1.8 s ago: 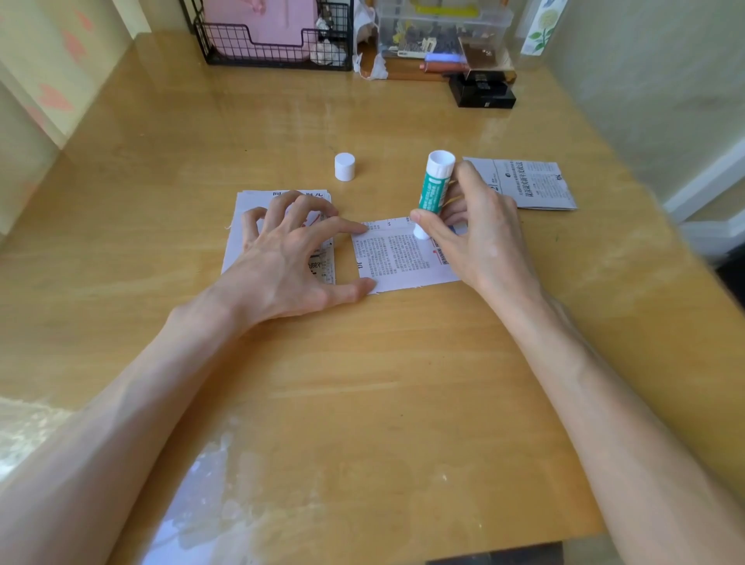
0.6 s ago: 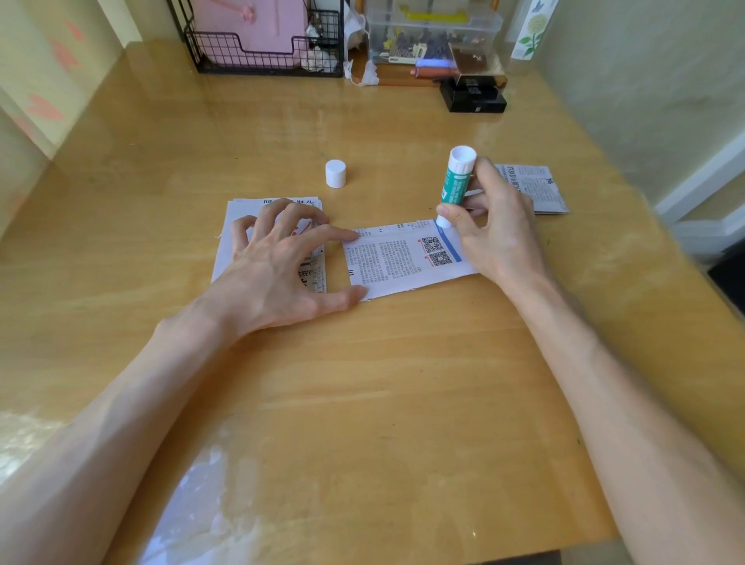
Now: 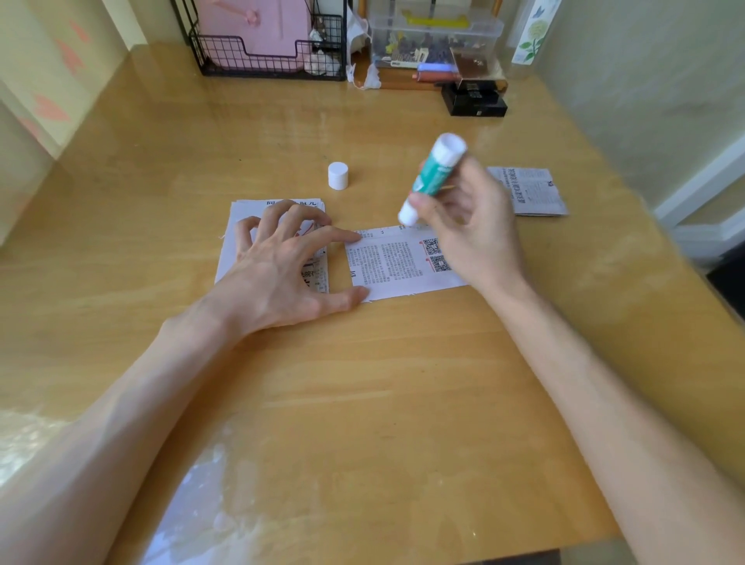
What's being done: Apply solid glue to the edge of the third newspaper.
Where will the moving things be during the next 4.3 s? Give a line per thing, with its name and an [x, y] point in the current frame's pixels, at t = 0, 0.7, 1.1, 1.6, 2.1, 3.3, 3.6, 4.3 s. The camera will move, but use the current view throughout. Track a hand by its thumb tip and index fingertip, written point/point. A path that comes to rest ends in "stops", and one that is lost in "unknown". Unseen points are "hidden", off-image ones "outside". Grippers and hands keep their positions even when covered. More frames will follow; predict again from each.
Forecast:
green and white glue stick: [433, 177] [413, 193] [401, 206] [434, 192] [453, 179] [469, 247] [481, 246] [504, 224]
right hand: [413, 196]/[426, 175] [405, 206]/[415, 190] [392, 225]/[402, 203] [423, 209]/[432, 188] [438, 196]/[449, 175] [462, 269]/[462, 240] [477, 268]/[478, 243] [487, 234]/[515, 219]

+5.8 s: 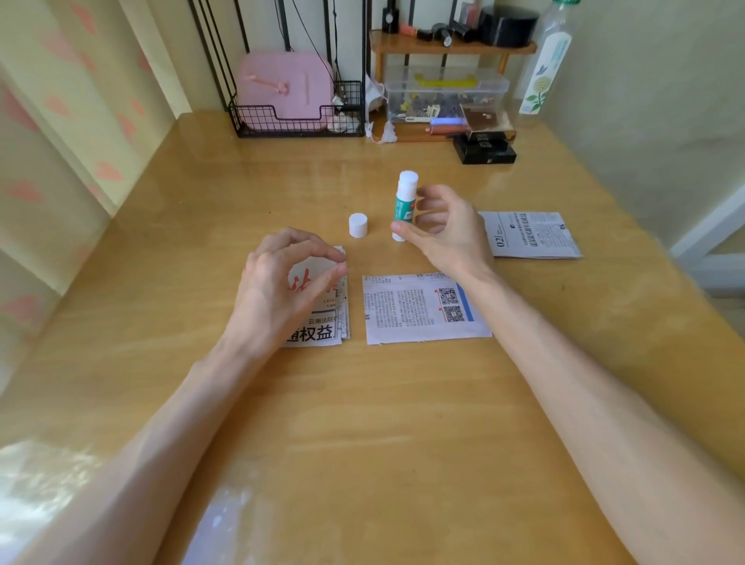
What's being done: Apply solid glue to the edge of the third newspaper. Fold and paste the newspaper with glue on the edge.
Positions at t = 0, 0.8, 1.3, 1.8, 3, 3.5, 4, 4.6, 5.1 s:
newspaper piece with large headline characters: [314, 297] [314, 297] [298, 300] [336, 254] [426, 295] [424, 300] [423, 302] stops
left hand: [342, 265]/[341, 259] [280, 233]/[295, 224] [282, 231]/[298, 224] [257, 205]/[305, 220] [343, 261]/[351, 258] [358, 285]/[365, 267] [358, 289]/[367, 270] [380, 306]/[365, 257] [385, 318]/[372, 262]
right hand: [392, 223]/[416, 194] [299, 332]/[311, 328] [337, 337]/[341, 339] [384, 251]/[378, 244] [467, 271]/[473, 278] [462, 276]/[470, 284] [462, 278]/[472, 286] [455, 282]/[467, 289] [456, 282]/[467, 290]

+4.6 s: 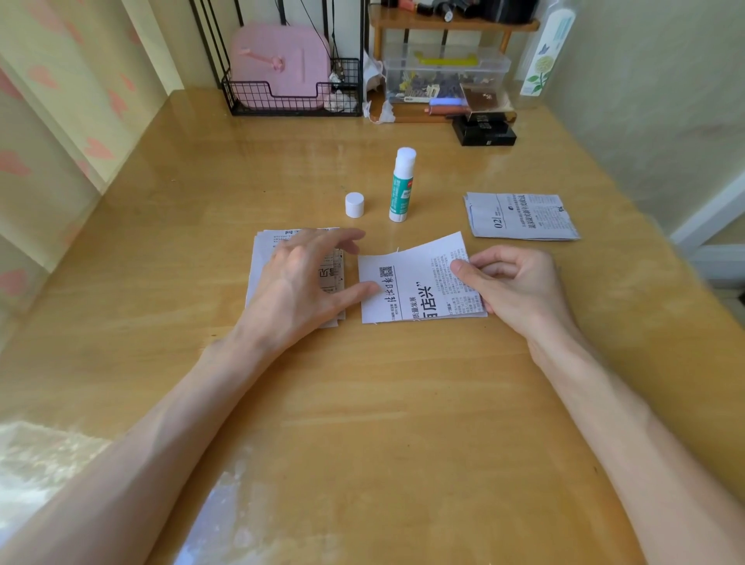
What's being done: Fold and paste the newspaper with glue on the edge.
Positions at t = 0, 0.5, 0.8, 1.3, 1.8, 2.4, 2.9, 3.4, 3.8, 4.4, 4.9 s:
left hand: [376, 285]/[362, 235] [381, 296]/[369, 241] [383, 295]/[372, 243] [383, 298]/[374, 256] [383, 298]/[377, 254] [388, 309]/[369, 235] stops
right hand: [452, 262]/[464, 269] [453, 262]/[464, 269] [452, 262]/[464, 270] [451, 268]/[467, 271] [431, 283]/[429, 279] [386, 288]/[370, 267] [378, 276]/[368, 247] [424, 270]/[418, 249] [458, 266]/[457, 252] [402, 277]/[383, 257] [464, 258]/[462, 281]

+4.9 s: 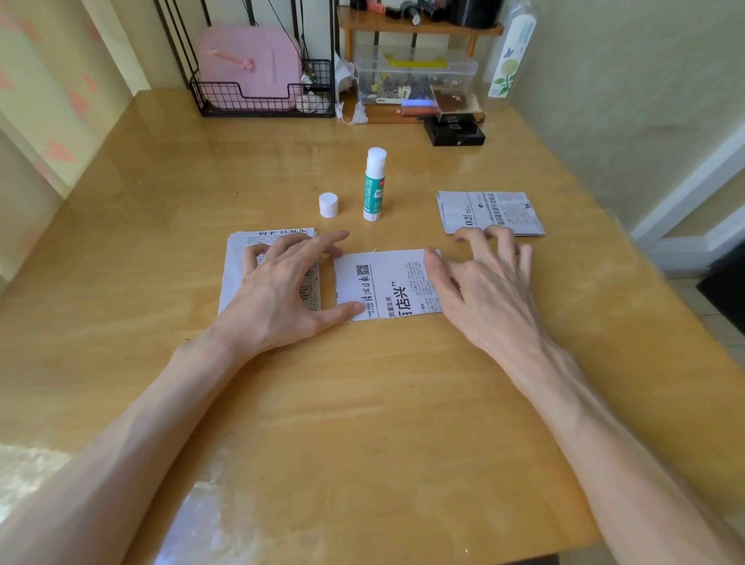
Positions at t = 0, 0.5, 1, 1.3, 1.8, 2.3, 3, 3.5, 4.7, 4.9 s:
left hand: [360, 307]/[343, 234] [360, 304]/[345, 233] [359, 307]/[344, 235] [360, 307]/[345, 242] [363, 309]/[348, 245] [363, 310]/[351, 260] [359, 294]/[355, 262] [363, 281]/[354, 245] [355, 307]/[347, 239] [357, 307]/[350, 240]
right hand: [436, 255]/[436, 277] [365, 290]/[347, 266] [419, 268]/[410, 260] [411, 262]/[429, 244] [374, 261]/[445, 205] [440, 253]/[472, 221] [375, 275]/[442, 221] [431, 264]/[457, 225] [429, 294]/[456, 219] [425, 284]/[457, 217]

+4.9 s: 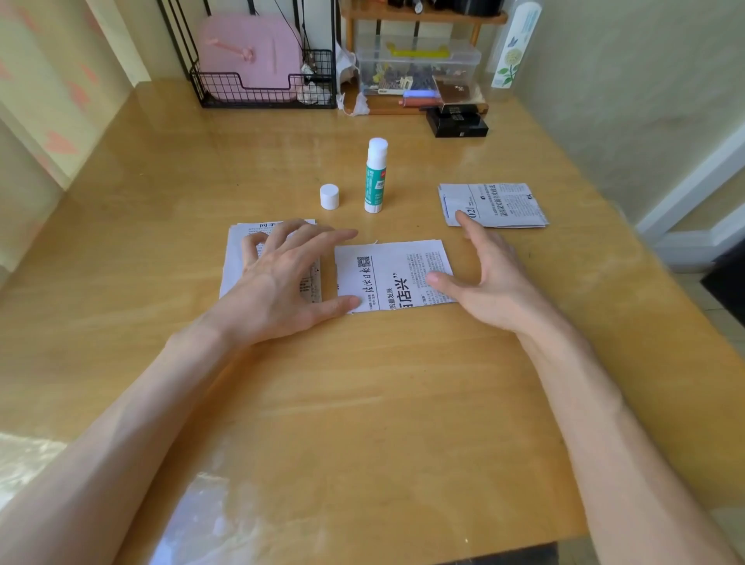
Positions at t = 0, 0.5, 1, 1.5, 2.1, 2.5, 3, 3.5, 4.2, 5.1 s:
newspaper piece with large headline characters: [393, 275] [393, 275] [393, 275] [393, 275] [396, 275] [396, 275] [393, 261] [375, 261] [373, 283] [372, 290]
left hand: [358, 299]/[351, 232] [359, 300]/[354, 235] [357, 302]/[348, 233] [356, 301]/[348, 233] [358, 301]/[351, 234] [358, 303]/[353, 235] [363, 278]/[338, 201] [344, 248]/[344, 250] [348, 244]/[347, 251] [354, 248]/[349, 263]
right hand: [426, 276]/[459, 208] [361, 300]/[424, 211] [417, 301]/[449, 198] [435, 283]/[451, 217] [431, 251]/[435, 241] [429, 244]/[440, 212] [435, 226]/[432, 227] [405, 240]/[407, 243] [383, 252]/[385, 250] [378, 256]/[382, 255]

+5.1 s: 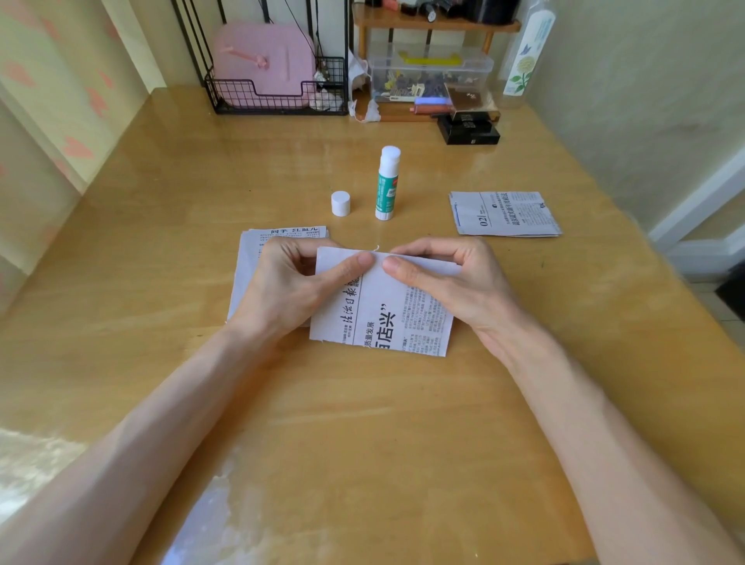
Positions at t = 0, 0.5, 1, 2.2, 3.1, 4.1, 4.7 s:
newspaper piece with large headline characters: [384, 301] [386, 289] [385, 278] [384, 269] [380, 283] [379, 245] [386, 234]
left hand: [366, 256]/[360, 272] [353, 247]/[351, 259] [349, 235]/[333, 263] [358, 263]/[359, 254] [367, 259]/[365, 264] [360, 263]/[357, 274] [372, 278]/[363, 285]
right hand: [390, 265]/[393, 264] [403, 254]/[410, 265] [420, 242]/[422, 247] [422, 244]/[418, 236] [386, 270]/[384, 257] [387, 272]/[390, 267] [384, 277]/[388, 270]

